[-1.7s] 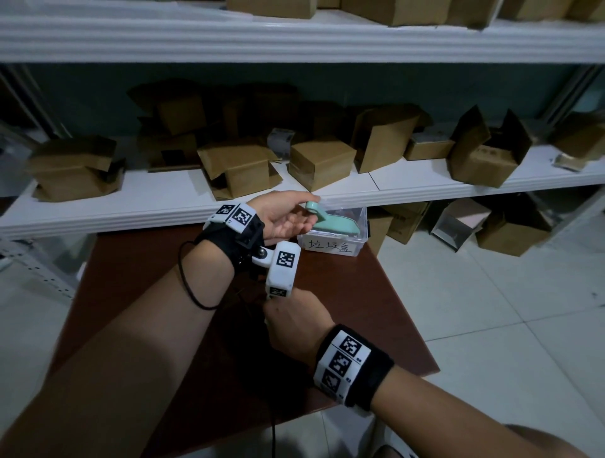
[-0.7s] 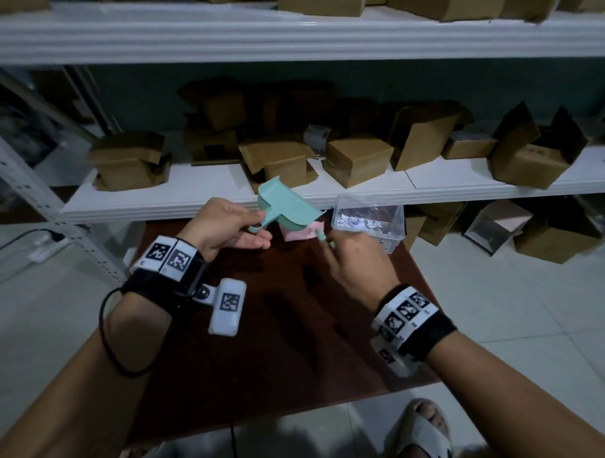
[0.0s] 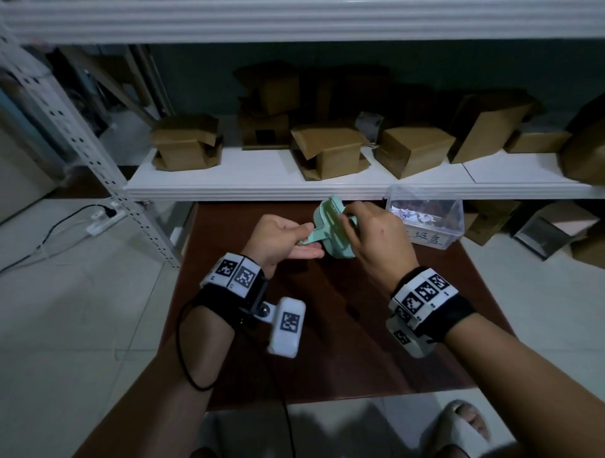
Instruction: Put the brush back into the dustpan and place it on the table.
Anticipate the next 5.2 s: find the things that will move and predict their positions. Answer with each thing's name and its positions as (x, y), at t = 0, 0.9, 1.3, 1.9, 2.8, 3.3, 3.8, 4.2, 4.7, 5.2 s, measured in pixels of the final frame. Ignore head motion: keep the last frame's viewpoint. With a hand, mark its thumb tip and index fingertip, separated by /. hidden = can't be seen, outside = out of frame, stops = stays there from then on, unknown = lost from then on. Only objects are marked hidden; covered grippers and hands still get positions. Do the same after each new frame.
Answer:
mint green dustpan: (331, 232) (319, 221) (318, 211) (315, 213) (267, 235) (267, 232) (261, 220) stops
small green brush with yellow bristles: (337, 215) (326, 211) (323, 202) (322, 201) (269, 235) (269, 233) (265, 221) stops
left hand: (312, 228)/(312, 241) (310, 237)/(313, 243) (298, 233)/(307, 237) (290, 231)/(298, 233) (226, 234)/(226, 237) (258, 233)/(257, 230) (280, 253)/(282, 237) (285, 254)/(284, 238) (277, 231)/(287, 231) (312, 252)/(310, 242)
right hand: (342, 215)/(349, 218) (302, 246)/(329, 234) (302, 249)/(320, 215) (299, 249)/(309, 212) (325, 250)/(335, 234) (323, 256)/(331, 241) (319, 271)/(324, 254) (319, 273)/(325, 257) (323, 254)/(325, 243) (330, 245)/(326, 246)

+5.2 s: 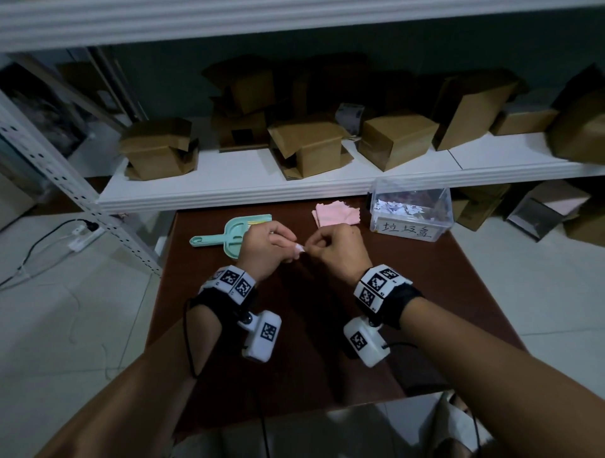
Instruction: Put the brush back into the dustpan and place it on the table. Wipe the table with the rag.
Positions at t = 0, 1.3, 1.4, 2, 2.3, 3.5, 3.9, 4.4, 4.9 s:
pink rag: (337, 214) (326, 213) (326, 213) (254, 302) (258, 309) (315, 230) (243, 272) (221, 274) (195, 276)
left hand: (294, 256)/(291, 244) (258, 255)/(249, 246) (254, 253)/(246, 245) (199, 222)/(201, 226) (191, 220)/(196, 224) (169, 190)/(179, 199) (184, 188)/(191, 202) (178, 186)/(186, 199) (192, 189)/(201, 196)
right hand: (312, 247)/(308, 248) (327, 242)/(330, 221) (324, 240)/(331, 217) (268, 311)/(275, 303) (278, 318)/(268, 290) (321, 240)/(325, 216) (259, 283)/(257, 254) unknown

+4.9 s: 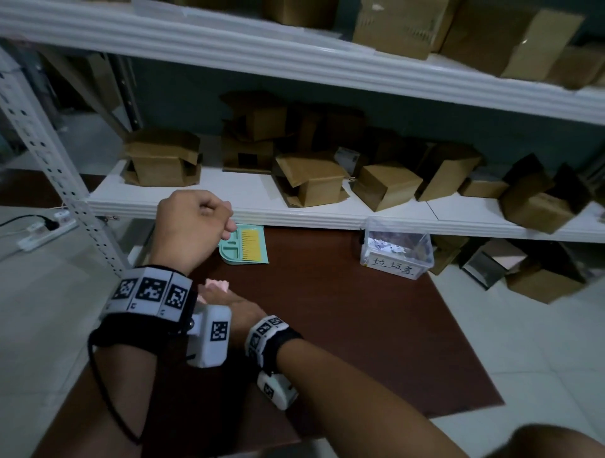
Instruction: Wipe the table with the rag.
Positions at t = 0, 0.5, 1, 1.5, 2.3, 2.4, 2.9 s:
pink rag: (216, 288) (321, 287) (376, 285) (394, 286) (417, 290) (418, 290) (395, 287)
left hand: (224, 204)/(232, 212) (256, 214)/(263, 224) (264, 214)/(269, 226) (273, 213)/(278, 225) (282, 215)/(286, 229) (283, 216)/(287, 230) (279, 212)/(281, 224)
right hand: (207, 315)/(196, 292) (319, 297)/(307, 277) (388, 304)/(365, 275) (397, 303)/(383, 274) (415, 294)/(418, 292) (416, 292)/(417, 293) (389, 306)/(399, 300)

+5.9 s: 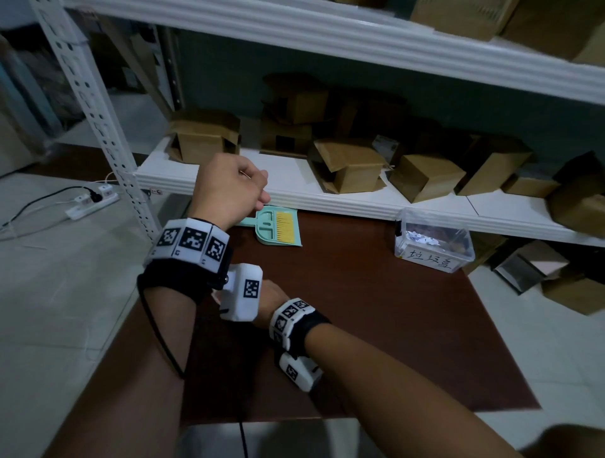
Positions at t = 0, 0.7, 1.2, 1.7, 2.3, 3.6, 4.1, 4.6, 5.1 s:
pink rag: hidden (359, 277) (436, 285) (460, 297) (393, 290) hidden hidden (223, 300) (307, 286)
left hand: (263, 170)/(267, 182) (290, 178)/(292, 194) (299, 184)/(300, 199) (307, 182)/(306, 199) (302, 181)/(300, 196) (252, 163)/(254, 179) (264, 166)/(265, 180) (284, 173)/(284, 187) (309, 175)/(308, 190)
right hand: (236, 302)/(240, 294) (363, 296)/(349, 264) (426, 290)/(427, 272) (458, 301)/(461, 308) (385, 304)/(385, 284) unknown

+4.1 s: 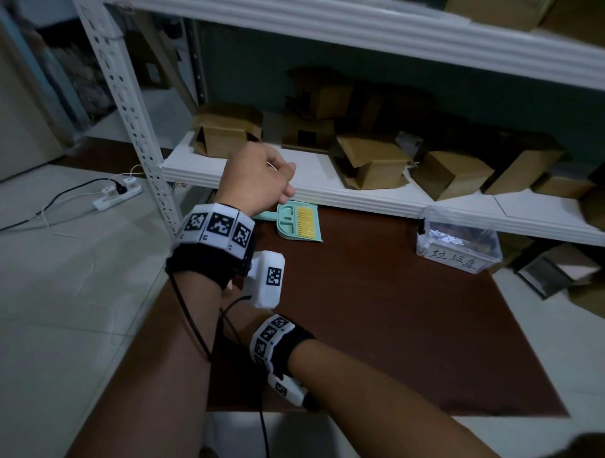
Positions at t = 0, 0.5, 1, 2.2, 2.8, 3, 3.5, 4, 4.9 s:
pink rag: hidden (245, 292) (327, 281) (464, 288) (488, 301) (491, 305) (509, 316) (453, 303) (294, 270)
left hand: (291, 160)/(291, 174) (311, 167)/(310, 181) (335, 170)/(334, 184) (345, 172)/(343, 186) (345, 175)/(342, 189) (344, 176)/(342, 190) (335, 176)/(333, 192) (329, 172)/(327, 187) (293, 158)/(293, 173)

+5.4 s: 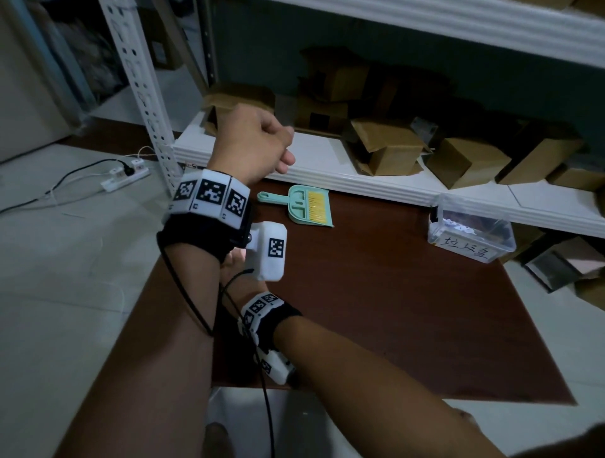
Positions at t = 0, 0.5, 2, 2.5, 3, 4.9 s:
pink rag: (273, 261) (238, 268) (489, 292) (524, 317) (521, 326) hidden
left hand: (290, 124)/(292, 140) (310, 132)/(310, 147) (369, 158)/(367, 172) (364, 158)/(362, 172) (355, 154)/(351, 168) (325, 142)/(323, 159)

